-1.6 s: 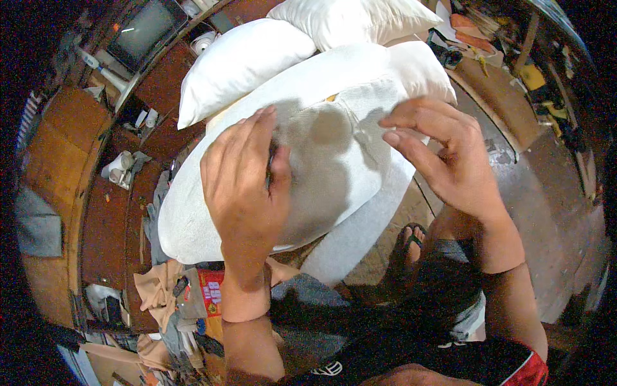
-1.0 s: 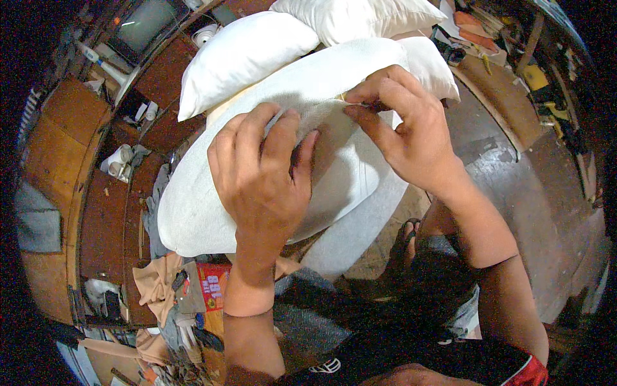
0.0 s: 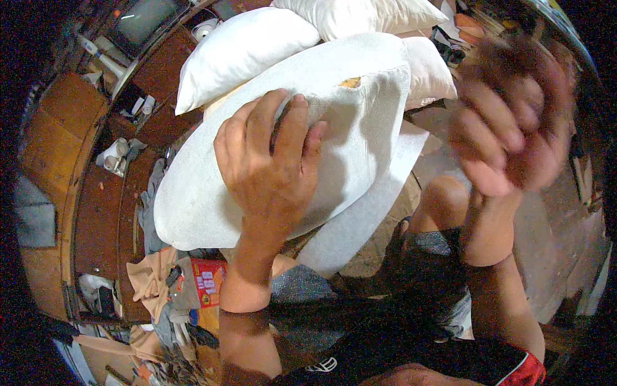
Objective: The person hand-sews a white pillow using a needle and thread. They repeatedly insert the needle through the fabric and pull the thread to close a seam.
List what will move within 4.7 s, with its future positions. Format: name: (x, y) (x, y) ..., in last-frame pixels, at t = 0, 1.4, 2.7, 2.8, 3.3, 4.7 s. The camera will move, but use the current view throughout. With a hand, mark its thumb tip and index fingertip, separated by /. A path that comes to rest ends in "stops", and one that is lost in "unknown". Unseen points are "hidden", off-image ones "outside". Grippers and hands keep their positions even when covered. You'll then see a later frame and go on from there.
needle with white thread: hidden (370, 94) (276, 60) (289, 71) (297, 79) (315, 134)
orange-handled scissors: hidden hidden (446, 235) (456, 215) (397, 114) hidden
white cushion with open seam: (318, 145) (325, 145) (305, 142) stops
left hand: (315, 126)/(302, 102) (318, 127)/(312, 94) (278, 50)/(278, 46) (295, 66)/(294, 58) (308, 65)/(308, 62) (305, 125)/(308, 106)
right hand: (557, 66)/(545, 90) (379, 109)/(383, 101) (448, 238)/(451, 237) (454, 216)/(457, 213) (407, 140)/(419, 108) (453, 230)/(458, 229)

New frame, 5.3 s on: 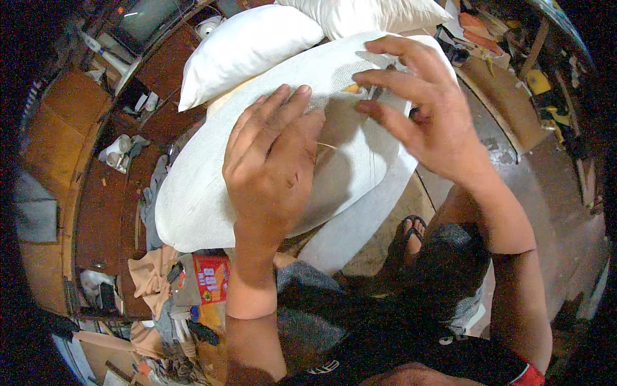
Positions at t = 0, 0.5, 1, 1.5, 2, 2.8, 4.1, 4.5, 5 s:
needle with white thread: (325, 146) (328, 110) (334, 117) (350, 94) (378, 106) (322, 137) (387, 76) (335, 80) (329, 77)
white cushion with open seam: (318, 145) (318, 145) (318, 145) (318, 145) (318, 145) (318, 145) (304, 142) (302, 144) (297, 142)
left hand: (310, 128)/(313, 113) (308, 131)/(312, 117) (321, 131)/(315, 133) (331, 132)/(316, 125) (318, 137)/(321, 117) (292, 136)/(294, 125) (316, 104)/(309, 99) (314, 107)/(312, 96) (309, 104)/(301, 90)
right hand: (381, 103)/(371, 78) (371, 112)/(362, 103) (355, 91)/(358, 90) (385, 93)/(389, 87) (374, 133)/(371, 135) (487, 130)/(485, 131) (365, 86)/(358, 73) (349, 102)/(340, 87) (337, 95)/(339, 83)

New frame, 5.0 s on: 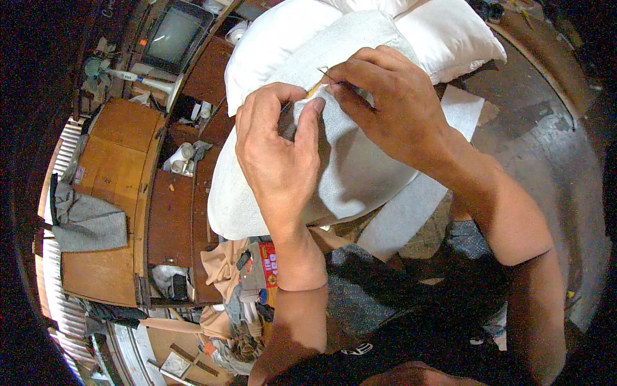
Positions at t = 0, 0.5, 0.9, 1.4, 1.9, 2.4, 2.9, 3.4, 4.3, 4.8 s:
needle with white thread: (324, 74) (331, 79) (365, 59) (351, 67) (349, 66) (350, 63) (339, 72) stops
left hand: (311, 105)/(298, 95) (313, 103)/(304, 88) (309, 103)/(304, 92) (313, 105)/(306, 98) (317, 103)/(308, 96) stops
right hand: (338, 89)/(336, 77) (343, 78)/(341, 71) (367, 48)/(360, 42) (353, 67)/(354, 62) (360, 62)/(356, 59) (359, 54)/(347, 51) (356, 79)/(346, 64) (355, 88)/(344, 71) (362, 74)/(347, 64) (358, 76)/(342, 63)

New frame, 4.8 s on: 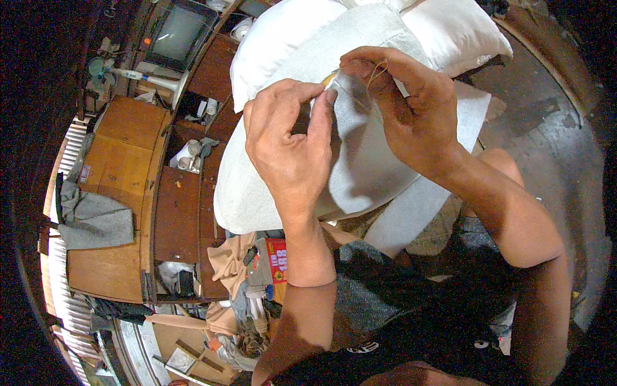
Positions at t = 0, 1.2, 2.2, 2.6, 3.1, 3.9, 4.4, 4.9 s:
needle with white thread: (343, 69) (335, 73) (210, 129) (218, 326) (154, 287) (342, 164) (318, 142) (364, 52)
left hand: (325, 95)/(317, 90) (309, 92)/(303, 83) (194, 132)/(194, 129) (137, 342)/(152, 348) (150, 309)/(145, 295) (320, 166)/(305, 163) (280, 144)/(273, 145) (327, 102)/(311, 81)
right hand: (366, 72)/(349, 59) (367, 45)/(346, 56) (366, 44)/(349, 52) (338, 132)/(313, 106) (399, 269)/(383, 238) (374, 177)/(359, 156) (341, 178)/(322, 146) (387, 39)/(375, 35)

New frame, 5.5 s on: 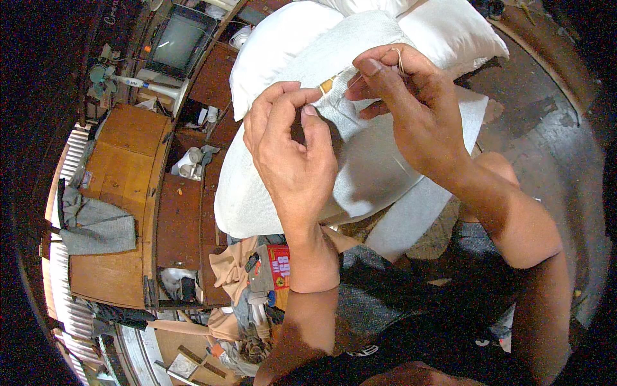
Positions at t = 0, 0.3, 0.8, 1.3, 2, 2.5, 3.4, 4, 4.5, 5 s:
needle with white thread: (349, 69) (345, 73) (341, 75) (337, 78) (337, 81) (333, 83) (333, 83) (338, 81) stops
right hand: (368, 62)/(356, 67) (363, 72)/(351, 72) (364, 73)/(354, 60) (359, 88)/(351, 68) (358, 87)/(351, 72) (352, 91)/(346, 78) (356, 85)/(346, 74) (356, 74)/(350, 70) (352, 67)/(349, 71) (353, 69)/(350, 71)

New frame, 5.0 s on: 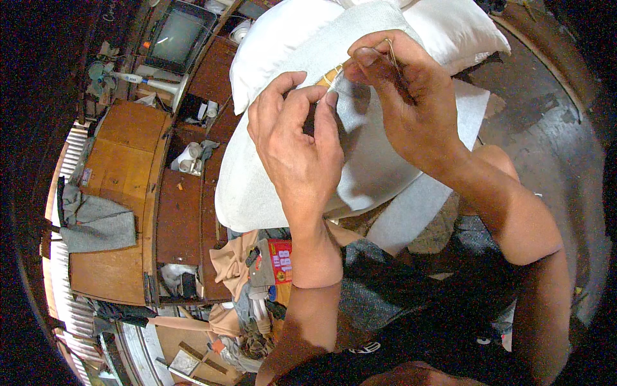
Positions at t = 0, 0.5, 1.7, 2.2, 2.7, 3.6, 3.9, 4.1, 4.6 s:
needle with white thread: (341, 69) (342, 71) (338, 78) (330, 80) (156, 163) (210, 263) (301, 241) (314, 218) (343, 86)
white cushion with open seam: (344, 128) (348, 128) (350, 130) (323, 126) stops
left hand: (327, 101)/(318, 94) (330, 103)/(321, 92) (329, 101)/(321, 92) (320, 98)/(314, 86) (140, 207)/(140, 190) (195, 273)/(192, 264) (274, 252)/(274, 233) (294, 225)/(293, 211) (297, 118)/(275, 96)
right hand: (357, 56)/(354, 59) (354, 57)/(353, 62) (353, 59)/(344, 74) (353, 56)/(343, 69) (366, 51)/(357, 41) (323, 113)/(314, 135) (412, 102)/(433, 87) (353, 230)/(332, 191) (372, 94)/(350, 80)

